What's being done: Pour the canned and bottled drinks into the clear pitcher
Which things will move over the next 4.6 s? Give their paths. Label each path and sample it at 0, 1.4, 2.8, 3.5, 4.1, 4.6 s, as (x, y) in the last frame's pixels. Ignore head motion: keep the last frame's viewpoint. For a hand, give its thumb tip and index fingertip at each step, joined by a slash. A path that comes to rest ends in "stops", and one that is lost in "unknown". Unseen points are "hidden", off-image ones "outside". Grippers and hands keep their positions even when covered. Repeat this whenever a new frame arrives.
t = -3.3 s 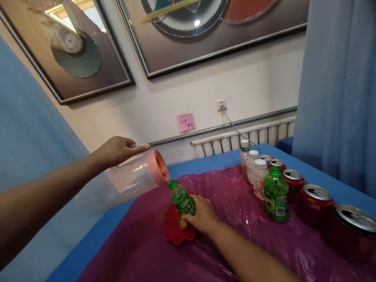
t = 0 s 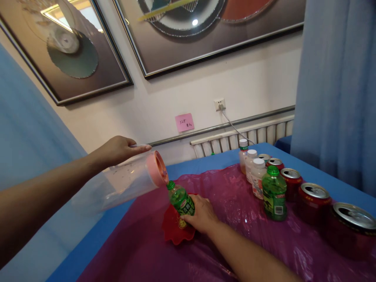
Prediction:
left hand: (152, 147)/(128, 155) (152, 147)/(128, 155) (155, 145)/(133, 154) stops

